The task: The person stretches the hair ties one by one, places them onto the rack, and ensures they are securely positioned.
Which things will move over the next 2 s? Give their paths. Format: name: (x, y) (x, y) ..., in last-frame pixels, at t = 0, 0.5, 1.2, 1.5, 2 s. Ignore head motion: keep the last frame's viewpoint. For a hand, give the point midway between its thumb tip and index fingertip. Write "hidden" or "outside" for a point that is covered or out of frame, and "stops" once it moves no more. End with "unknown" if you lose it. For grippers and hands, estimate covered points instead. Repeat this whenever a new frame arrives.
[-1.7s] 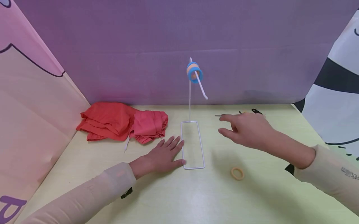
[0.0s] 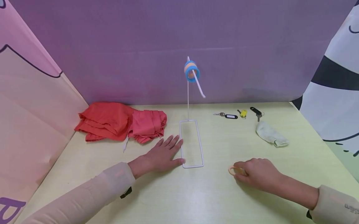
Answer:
peach hair tie: (236, 171) (235, 164) (224, 113) (210, 101) (203, 93)
right hand: (227, 171) (227, 162) (215, 114) (205, 102) (197, 93)

